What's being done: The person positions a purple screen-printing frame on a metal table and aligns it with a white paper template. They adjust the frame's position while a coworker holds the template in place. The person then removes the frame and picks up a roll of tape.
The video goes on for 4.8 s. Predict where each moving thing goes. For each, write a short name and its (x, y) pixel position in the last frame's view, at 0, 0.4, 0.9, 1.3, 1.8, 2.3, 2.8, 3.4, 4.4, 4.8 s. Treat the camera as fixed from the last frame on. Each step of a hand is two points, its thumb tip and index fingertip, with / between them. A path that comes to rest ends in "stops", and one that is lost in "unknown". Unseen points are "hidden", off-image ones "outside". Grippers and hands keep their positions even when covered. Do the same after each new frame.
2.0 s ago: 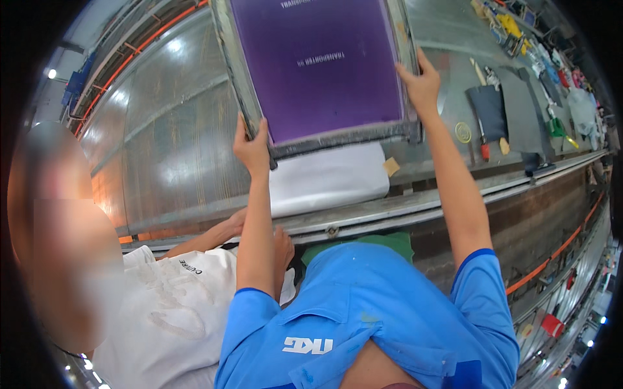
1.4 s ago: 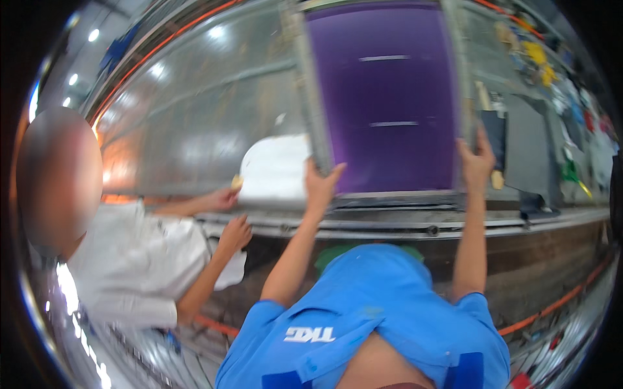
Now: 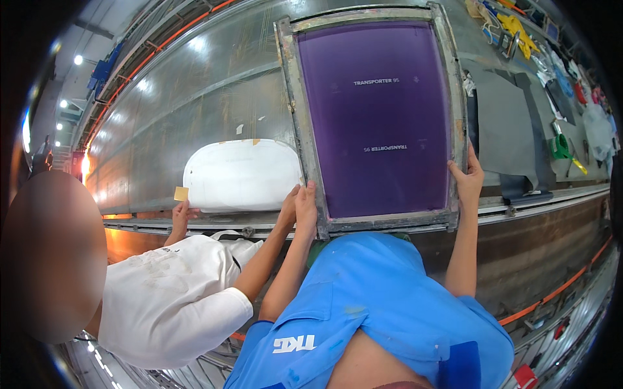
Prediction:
purple screen-printing frame: (380, 117) (384, 117) (389, 120) (394, 117) (399, 114) (403, 117) (396, 114) stops
left hand: (309, 182)/(320, 190) (309, 176)/(318, 189) (309, 174)/(320, 186) (309, 171)/(318, 185) (304, 167)/(323, 172) (314, 169)/(320, 185) (311, 169)/(320, 183) (292, 174)/(314, 176) (299, 173)/(318, 172) (299, 175)/(317, 174)
right hand: (450, 162)/(465, 140) (452, 165)/(467, 144) (453, 169)/(469, 151) (458, 170)/(474, 154) (462, 171)/(481, 155) (464, 174)/(482, 161) (462, 170)/(481, 154) (459, 170)/(478, 154) (460, 166)/(477, 152) (459, 165)/(476, 151)

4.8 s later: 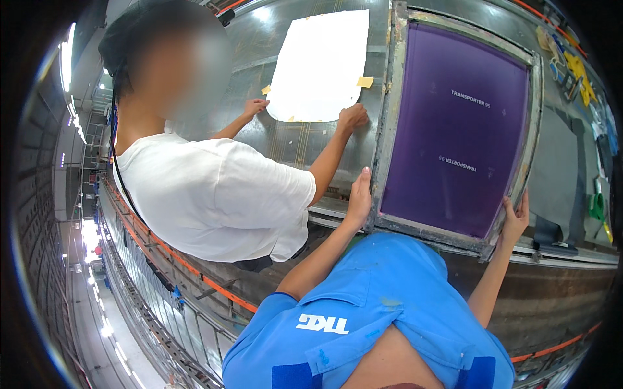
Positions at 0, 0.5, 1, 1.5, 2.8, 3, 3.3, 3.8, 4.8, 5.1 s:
purple screen-printing frame: (459, 132) (461, 133) (516, 162) (501, 154) (492, 147) (492, 145) (492, 144) (493, 143) (495, 144) (505, 153)
left hand: (364, 168)/(378, 172) (364, 168)/(380, 174) (430, 186)/(415, 178) (414, 202)/(401, 186) (410, 192)/(401, 180) stops
right hand: (507, 197)/(523, 188) (506, 199)/(522, 190) (537, 227)/(536, 225) (530, 218)/(531, 221) (526, 208)/(530, 212) stops

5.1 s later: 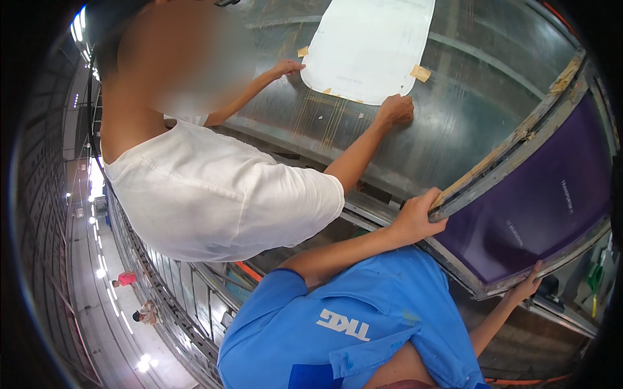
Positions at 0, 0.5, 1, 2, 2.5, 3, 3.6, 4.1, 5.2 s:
purple screen-printing frame: (537, 198) (537, 200) (538, 200) (539, 199) (540, 204) (541, 206) (555, 229) (548, 306) (556, 235)
right hand: (539, 262)/(538, 262) (539, 263)/(538, 266) (539, 262)/(538, 265) (539, 261)/(536, 262) (537, 263)/(537, 262) (535, 264)/(535, 265) (548, 272)/(544, 267) (540, 294)/(540, 280) (535, 276)/(532, 264)

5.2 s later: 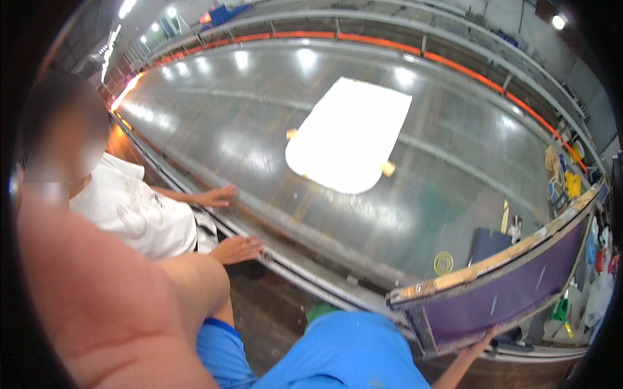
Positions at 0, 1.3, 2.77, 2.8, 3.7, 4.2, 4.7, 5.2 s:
purple screen-printing frame: (511, 290) (486, 296) (489, 297) (490, 298) (490, 313) (487, 281) (481, 287) (478, 285)
left hand: (169, 383)/(84, 366) (357, 308)/(360, 292) (271, 163)/(244, 149) (272, 164)/(246, 151) (362, 229)/(367, 229) (411, 286)/(412, 245) (391, 300)/(396, 259) (386, 300)/(390, 261)
right hand: (496, 328)/(490, 322) (486, 341)/(474, 340) (487, 354)/(479, 353) (488, 354)/(481, 353) (482, 369)/(472, 370) (505, 335)/(506, 333) (497, 343)/(499, 344) (494, 341)/(498, 340)

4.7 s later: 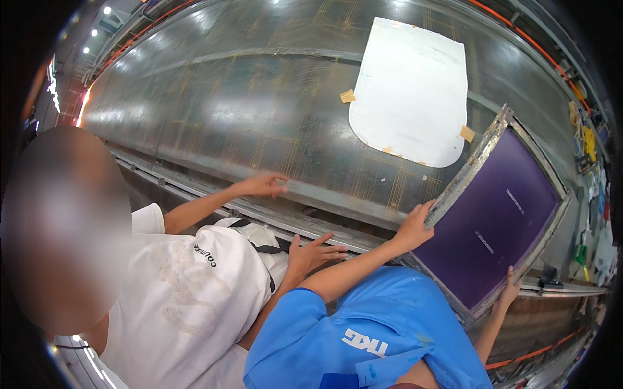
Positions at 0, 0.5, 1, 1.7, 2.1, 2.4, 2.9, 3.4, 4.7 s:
purple screen-printing frame: (496, 219) (494, 217) (495, 217) (494, 226) (479, 172) (425, 150) (404, 160) (398, 162) (399, 162)
left hand: (432, 228)/(433, 197) (428, 229)/(429, 199) (429, 229)/(430, 199) (437, 226)/(439, 197) (413, 190)/(407, 162) (360, 177)/(351, 154) (341, 189)/(332, 169) (339, 195)/(328, 175) (341, 173)/(336, 150)
right hand: (511, 267)/(514, 269) (509, 265)/(513, 265) (508, 266)/(512, 268) (506, 273)/(508, 273) (504, 219)/(517, 212) (464, 185)/(478, 176) (443, 193)/(459, 183) (436, 198)/(455, 186) (439, 209)/(455, 197)

